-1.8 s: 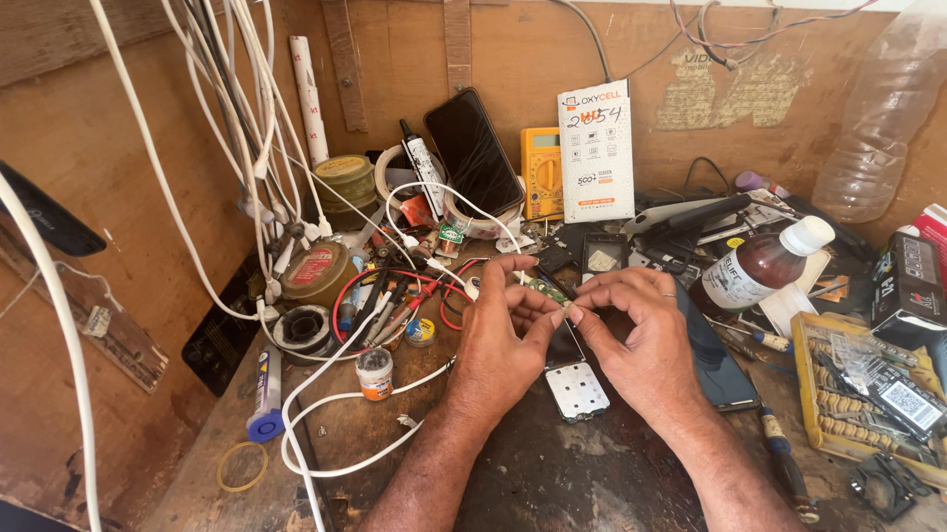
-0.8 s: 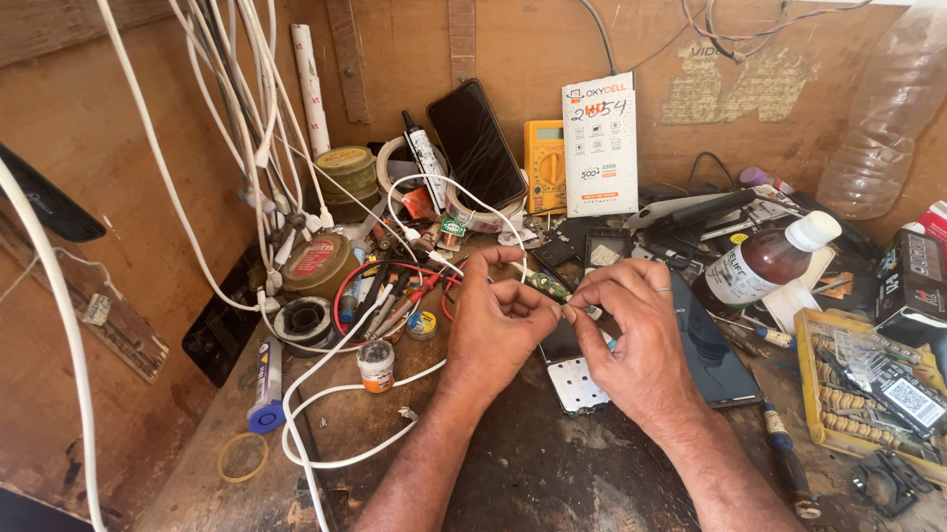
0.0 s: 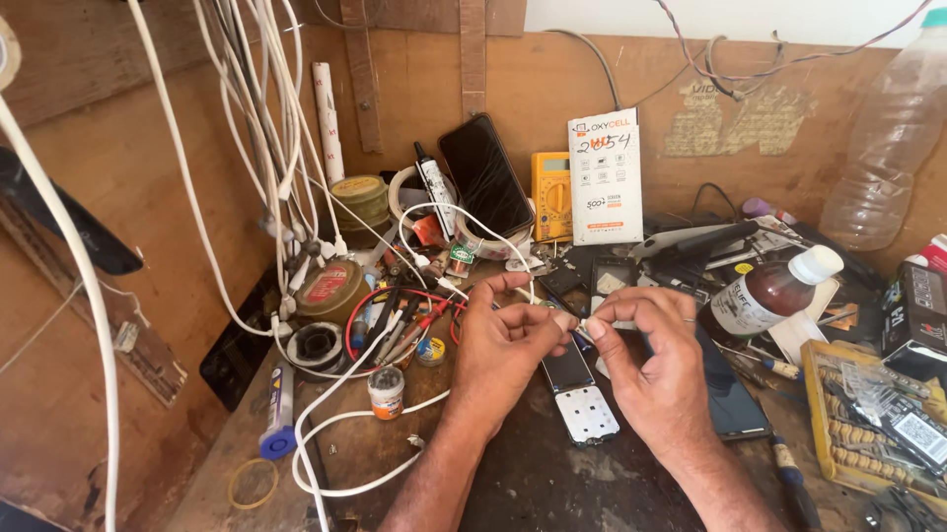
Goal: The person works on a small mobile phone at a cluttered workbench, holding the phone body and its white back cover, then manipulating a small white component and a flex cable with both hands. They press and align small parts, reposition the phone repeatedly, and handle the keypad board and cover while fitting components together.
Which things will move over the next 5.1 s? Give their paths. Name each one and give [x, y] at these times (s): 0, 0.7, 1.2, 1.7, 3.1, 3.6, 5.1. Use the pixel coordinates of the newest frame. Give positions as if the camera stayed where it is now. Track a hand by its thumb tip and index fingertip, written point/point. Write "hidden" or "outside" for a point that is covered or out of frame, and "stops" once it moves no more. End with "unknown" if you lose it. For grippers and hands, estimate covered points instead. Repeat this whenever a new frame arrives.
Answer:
small white adhesive strip: [582, 324] [578, 329] [574, 336] [584, 329] [593, 313] [596, 311] [581, 320]
left hand: [562, 318]/[526, 282] [568, 329]/[534, 280] [561, 337]/[523, 295] [574, 339]/[539, 302] [535, 314]/[549, 303] [553, 310]/[558, 330] [568, 322]/[562, 302]
right hand: [591, 324]/[600, 321] [584, 333]/[593, 329] [581, 339]/[590, 332] [597, 323]/[606, 324] [597, 322]/[602, 319] [602, 318]/[606, 315] [588, 320]/[616, 309]

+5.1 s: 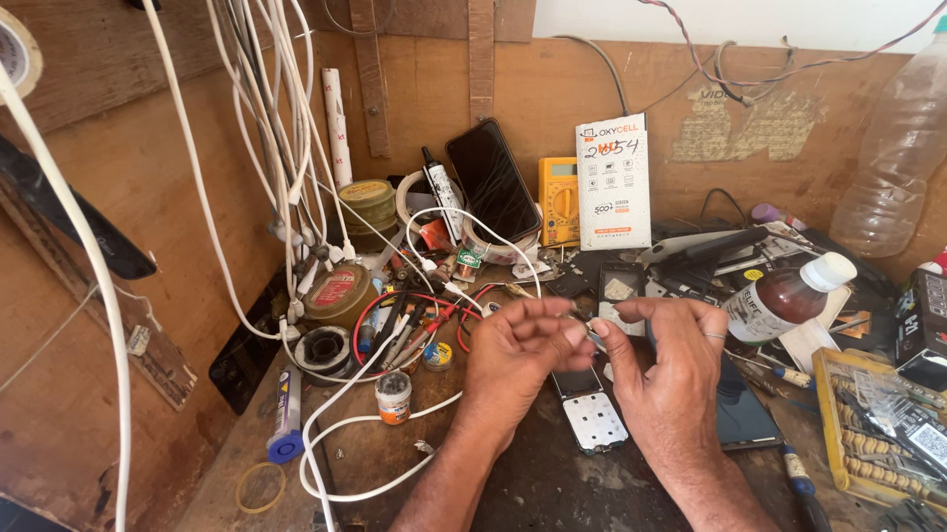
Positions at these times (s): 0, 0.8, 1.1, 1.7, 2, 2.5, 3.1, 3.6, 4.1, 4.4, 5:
small white adhesive strip: [589, 325] [584, 328] [580, 331] [590, 347] [587, 340] [583, 339] [584, 345] stops
left hand: [576, 327]/[569, 307] [573, 331]/[556, 294] [570, 332]/[551, 295] [577, 346]/[552, 303] [566, 342]/[542, 301] [561, 345]/[549, 322] [559, 347]/[556, 340] [556, 348]/[557, 336] [553, 317]/[545, 299] [575, 342]/[556, 309] [573, 341]/[554, 305]
right hand: [596, 325]/[624, 315] [591, 332]/[617, 320] [586, 336]/[615, 320] [604, 350]/[617, 313] [622, 337]/[633, 305] [599, 344]/[604, 333] [599, 354]/[599, 338] [600, 349]/[606, 339] [595, 359]/[605, 353] stops

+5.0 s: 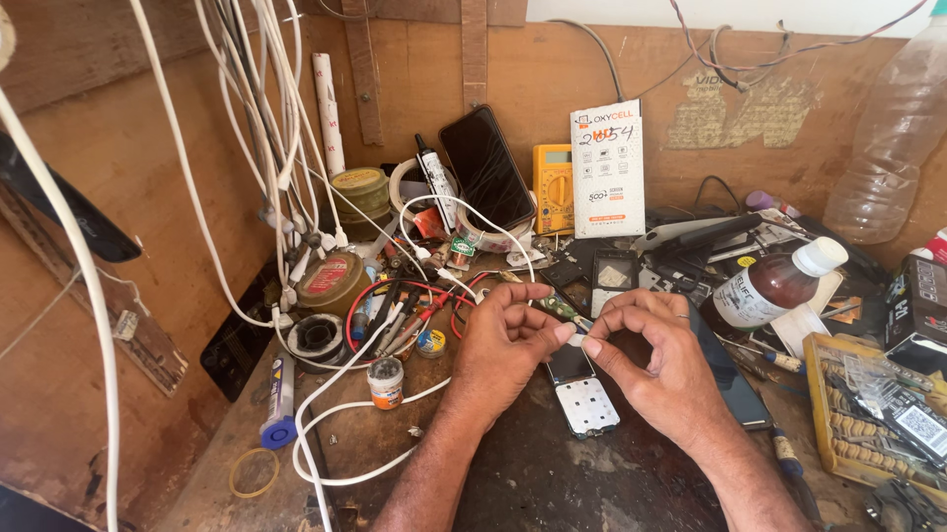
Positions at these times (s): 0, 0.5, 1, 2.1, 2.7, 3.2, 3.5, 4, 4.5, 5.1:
small white adhesive strip: [577, 338] [578, 337] [578, 339] [577, 336] [576, 336] [574, 340] [574, 333] [577, 334] [568, 318] [577, 327]
left hand: [567, 330]/[549, 294] [570, 328]/[551, 297] [570, 334]/[553, 300] [565, 328]/[539, 275] [570, 327]/[543, 279] [571, 330]/[558, 295] [546, 309]/[544, 284] [564, 328]/[550, 283] [552, 314]/[525, 280] [565, 324]/[540, 286]
right hand: [585, 349]/[595, 344] [587, 346]/[596, 343] [585, 348]/[596, 342] [584, 346]/[594, 343] [582, 345]/[593, 342] [580, 348]/[591, 345] [589, 344]/[597, 340] [586, 343]/[594, 341] [592, 332]/[597, 315] [584, 333]/[594, 327]

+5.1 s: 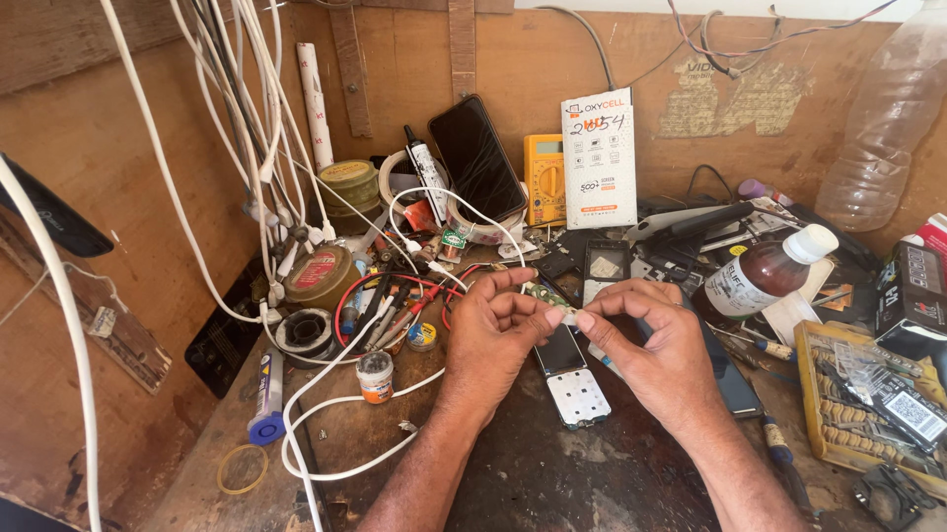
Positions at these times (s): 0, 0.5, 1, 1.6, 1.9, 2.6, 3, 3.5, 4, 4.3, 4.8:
small white adhesive strip: [570, 318] [571, 316] [581, 305] [574, 320] [584, 312] [560, 283] [575, 295] [626, 280] [583, 293] [584, 295] [591, 294]
left hand: [558, 315]/[533, 277] [560, 310]/[519, 266] [530, 296]/[521, 305] [514, 297]/[526, 304] [517, 302]/[528, 317] [541, 323]/[534, 328] [550, 329]/[543, 336] [540, 316]/[536, 326] stops
right hand: [577, 324]/[587, 317] [581, 323]/[590, 323] [599, 310]/[605, 314] [591, 325]/[599, 326] [602, 319]/[600, 320] [555, 315]/[565, 292] [558, 318]/[558, 299] [614, 301]/[622, 286] [574, 317]/[590, 297] [568, 321]/[593, 298] [572, 320]/[598, 299]

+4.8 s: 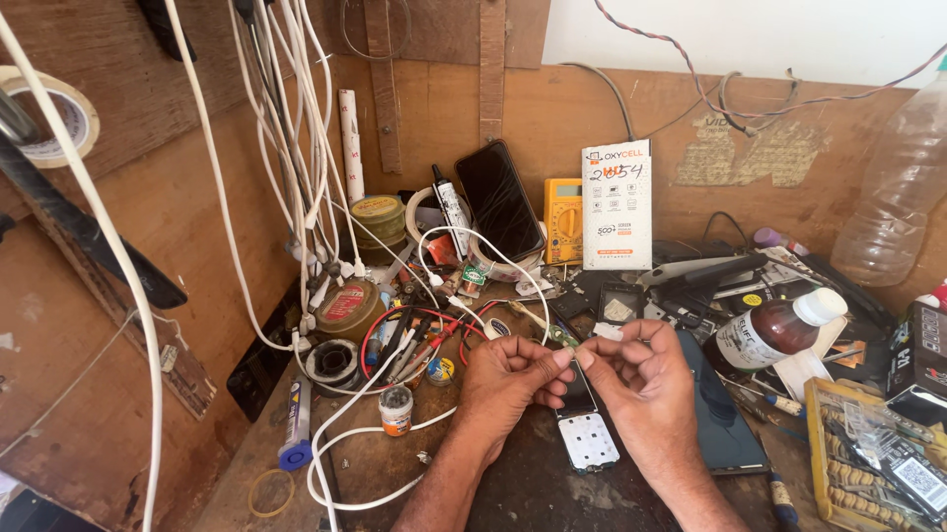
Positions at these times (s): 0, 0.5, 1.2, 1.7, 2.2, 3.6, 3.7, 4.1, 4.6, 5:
small white adhesive strip: [608, 331] [610, 342] [604, 334] [654, 360] [621, 430] [587, 381] [590, 384] [598, 403] [598, 411] [597, 412]
phone board with screen and white keypad: [582, 418] [582, 418] [582, 418] [582, 418] [574, 421] [555, 402] stops
left hand: [562, 355]/[554, 362] [564, 355]/[555, 363] [516, 322]/[522, 335] [523, 431]/[508, 381] outside/[575, 469] [521, 434]/[508, 373] [521, 443]/[506, 373] [585, 515]/[543, 446] [590, 519]/[544, 448] [592, 522]/[546, 450]
right hand: [589, 356]/[615, 336] [586, 358]/[616, 345] [604, 346]/[626, 331] [680, 360]/[662, 371] [635, 452]/[642, 438] [591, 409]/[598, 388] [596, 411]/[602, 391] [602, 433]/[616, 414] stops

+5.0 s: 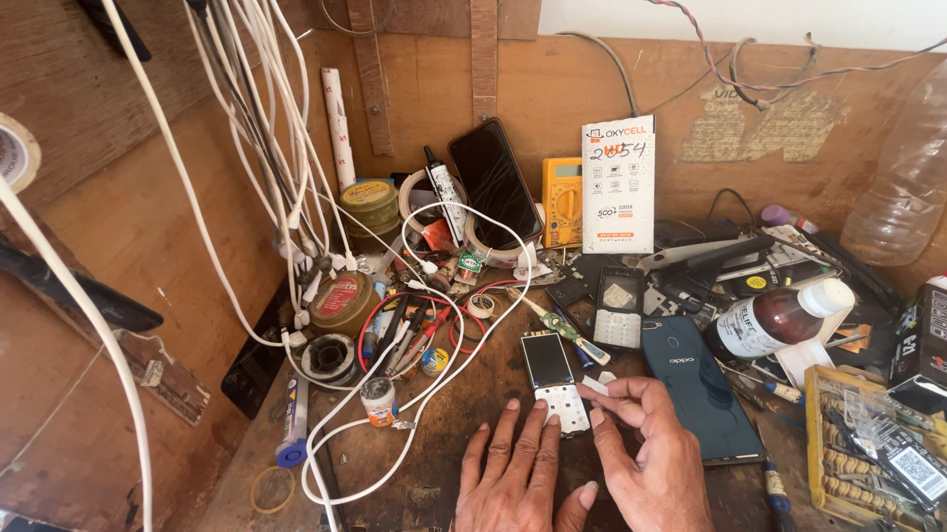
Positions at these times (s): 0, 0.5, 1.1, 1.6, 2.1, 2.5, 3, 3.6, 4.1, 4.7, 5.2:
left hand: [589, 487]/[546, 421] [593, 491]/[550, 423] [569, 480]/[530, 402] [530, 474]/[497, 380] [554, 476]/[536, 394] [543, 472]/[516, 397] [538, 473]/[501, 388] [537, 470]/[504, 386] [542, 470]/[505, 386] [522, 474]/[501, 392] [509, 472]/[492, 396]
right hand: [596, 412]/[615, 391] [589, 416]/[606, 387] [585, 412]/[603, 386] [603, 410]/[619, 388] [611, 403]/[629, 390] [609, 404]/[627, 397] [605, 410]/[625, 403] [606, 409]/[624, 404] [606, 408]/[624, 401] [597, 419]/[616, 381] [594, 448]/[593, 419]

